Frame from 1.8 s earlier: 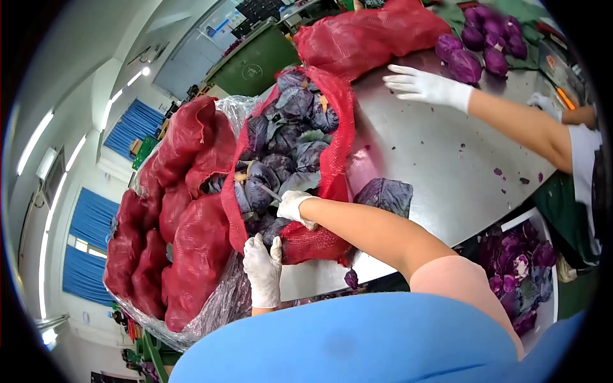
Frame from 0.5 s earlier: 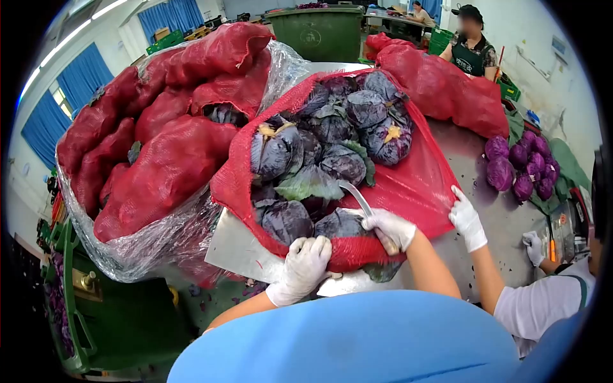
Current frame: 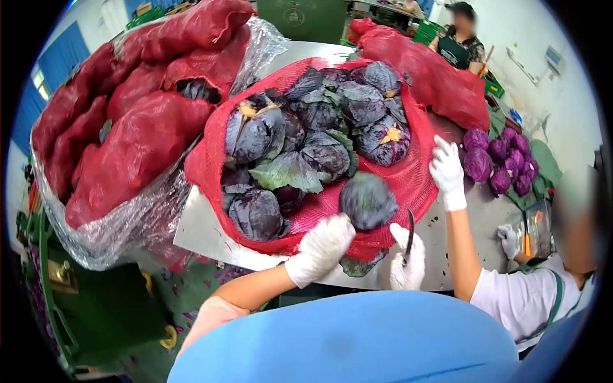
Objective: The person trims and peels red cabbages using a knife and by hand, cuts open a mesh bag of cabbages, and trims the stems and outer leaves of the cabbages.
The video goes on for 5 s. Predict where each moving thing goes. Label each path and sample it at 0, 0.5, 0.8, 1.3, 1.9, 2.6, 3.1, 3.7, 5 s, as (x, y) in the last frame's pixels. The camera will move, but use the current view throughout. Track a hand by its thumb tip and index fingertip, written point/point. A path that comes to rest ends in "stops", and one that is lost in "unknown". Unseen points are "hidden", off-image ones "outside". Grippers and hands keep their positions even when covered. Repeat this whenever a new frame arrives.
curved knife: (410, 236) (257, 183) (285, 213) (293, 191) (338, 222) (457, 234) (312, 160) (339, 202) (431, 240)
red mesh bag of cabbages: (311, 158) (302, 175) (307, 164) (304, 174) (312, 155) (312, 155) (297, 151) (311, 148) (311, 148)
red cabbage: hidden hidden hidden hidden hidden hidden (278, 197) (297, 199) (386, 254)
red cabbage: (368, 201) (505, 256) stops
red cabbage: (256, 214) (256, 214) (263, 233) (271, 227) (306, 232) (443, 189) (508, 208) stops
large green cabbage leaf: (285, 173) (285, 173) (285, 173) (285, 173) (285, 173) (285, 173) (285, 173) (307, 189) (447, 255)
left hand: (338, 241)/(342, 230) (274, 264)/(279, 251) (242, 243)/(274, 238) (246, 243)/(238, 230) (304, 270)/(292, 212) (427, 207)/(427, 168) (255, 221)/(253, 216) (293, 222)/(277, 192) (375, 267)/(397, 225)
right hand: (399, 253)/(400, 229) (272, 209)/(252, 193) (291, 237)/(270, 229) (303, 215)/(287, 194) (328, 249)/(325, 215) (433, 245)/(449, 213) (319, 178)/(308, 151) (329, 219)/(331, 175) (430, 261)/(436, 249)

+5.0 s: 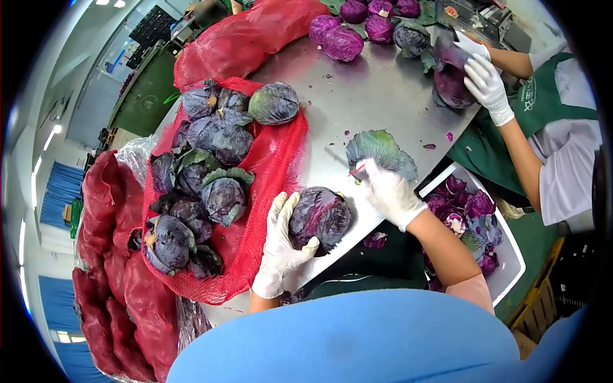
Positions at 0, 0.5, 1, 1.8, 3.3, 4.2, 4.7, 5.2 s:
curved knife: (347, 165) (354, 221) (338, 193) (348, 193) hidden (345, 205) (369, 170) (343, 139)
red cabbage: (319, 220) (321, 220) (314, 239) (334, 195) (322, 203) (319, 209) (292, 224) (302, 232)
large green cabbage leaf: (380, 156) (399, 126) stops
left hand: (317, 241)/(292, 196) (336, 244)/(294, 201) (338, 264)/(286, 239) (350, 219)/(309, 169) (336, 226)/(293, 186) (328, 242)/(306, 185) (310, 258)/(267, 216) (315, 265)/(277, 235)
right hand: (366, 181)/(361, 166) (361, 230)/(364, 221) (341, 218)/(345, 214) (370, 210)/(366, 191) (347, 181)/(325, 162) (337, 207)/(333, 184) (354, 174)/(356, 155) (344, 164)/(353, 162)

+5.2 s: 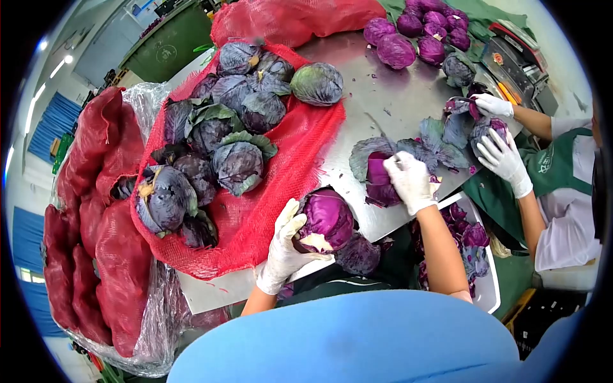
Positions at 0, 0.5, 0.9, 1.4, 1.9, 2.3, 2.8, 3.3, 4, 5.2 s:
curved knife: (386, 140) (318, 178) (335, 188) (363, 180) (323, 221) (399, 128) (370, 222) (391, 178) hidden (405, 154)
red cabbage: (325, 220) (331, 225) (332, 223) (316, 222) (313, 232) (305, 236) (343, 201) (350, 202) (363, 195) (336, 201)
left hand: (330, 257)/(306, 217) (320, 259)/(317, 226) (353, 241)/(318, 206) (332, 251)/(291, 208) (320, 254)/(285, 213) (302, 250)/(288, 212) (356, 227)/(323, 176) (363, 231)/(335, 175) (374, 221)/(344, 172) (345, 228)/(318, 177)
right hand: (382, 163)/(388, 164) (327, 205)/(342, 195) (345, 212)/(349, 203) (365, 214)/(359, 199) (335, 224)/(331, 213) (395, 151)/(396, 151) (368, 227)/(372, 185) (396, 203)/(394, 164) (392, 195)/(382, 161) (391, 181)/(393, 175)

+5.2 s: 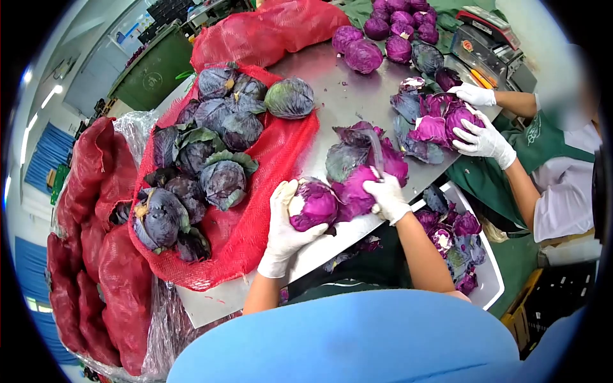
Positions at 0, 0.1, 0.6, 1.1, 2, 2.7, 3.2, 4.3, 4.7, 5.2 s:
curved knife: (376, 153) (413, 148) (333, 171) (338, 182) (336, 183) (320, 184) (374, 175) (396, 153) (386, 157) (373, 162)
red cabbage: (312, 205) (301, 205) (316, 203) (335, 206) (334, 201) (317, 209) (320, 209) (331, 214) (339, 210) (340, 216)
left hand: (324, 229)/(293, 184) (311, 230)/(283, 183) (326, 233)/(298, 177) (348, 232)/(315, 179) (345, 232)/(311, 181) (328, 241)/(301, 189) (335, 239)/(300, 184) (343, 246)/(317, 191) (344, 239)/(322, 186) (337, 247)/(323, 194)
right hand: (366, 181)/(368, 174) (392, 170)/(394, 164) (330, 196)/(333, 185) (342, 201)/(350, 190) (346, 201)/(349, 191) (331, 205)/(334, 188) (369, 183)/(373, 166) (391, 169)/(397, 139) (354, 213)/(357, 187) (355, 197)/(353, 172)

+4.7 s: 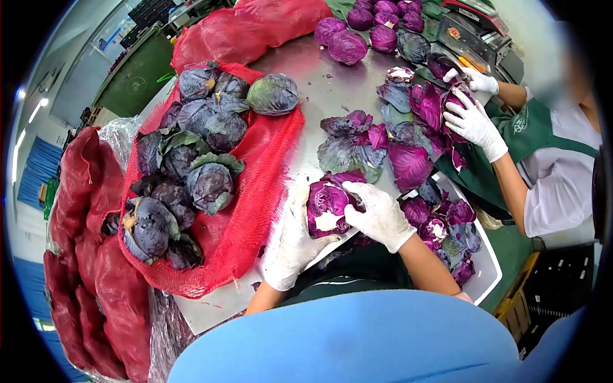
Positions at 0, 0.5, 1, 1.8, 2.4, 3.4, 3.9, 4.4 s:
curved knife: (375, 150) (362, 155) (349, 161) (377, 190) hidden (341, 200) (369, 164) (344, 205)
red cabbage: (329, 208) (330, 214) (326, 214) (348, 210) (347, 206) (351, 215) stops
left hand: (336, 237)/(310, 185) (329, 245)/(311, 192) (324, 245)/(309, 190) (363, 244)/(322, 184) (364, 238)/(321, 180) (368, 250)/(339, 193) (359, 253)/(332, 196) (366, 250)/(339, 194)
right hand: (345, 210)/(347, 183) (345, 194)/(342, 168) (358, 171)/(358, 171) (372, 195)/(367, 187) (421, 192)/(417, 175) (355, 224)/(346, 180) (371, 195)/(366, 186) (350, 226)/(349, 183)

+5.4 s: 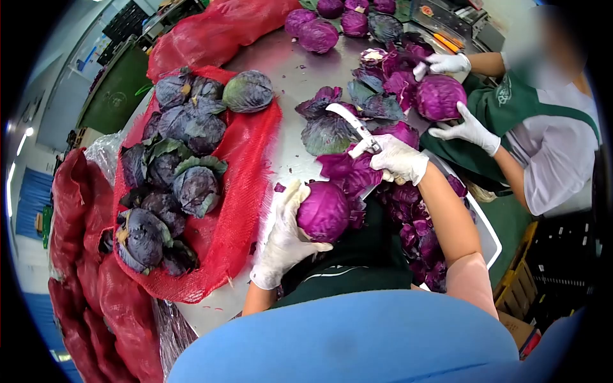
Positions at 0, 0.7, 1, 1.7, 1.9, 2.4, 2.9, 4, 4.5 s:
curved knife: (358, 128) (297, 171) (325, 171) (314, 158) (315, 162) (335, 185) hidden (392, 122) (308, 158)
red cabbage: (322, 212) (293, 209) (286, 211) (288, 199) (296, 192) (301, 180) (316, 178) (297, 190) (306, 191)
left hand: (330, 246)/(304, 187) (308, 245)/(276, 190) (300, 246)/(264, 191) (269, 200)/(282, 184) (278, 202)/(284, 199) (318, 202)/(274, 162) (330, 206)/(288, 159) (307, 223)/(276, 170) (308, 222)/(292, 165)
right hand: (372, 169)/(352, 157) (307, 201)/(312, 199) (331, 200)/(334, 199) (313, 186)/(308, 177) (315, 184)/(312, 173) (331, 186)/(322, 153) (342, 168)/(332, 136) (387, 129)/(389, 94) (313, 175)/(313, 163)

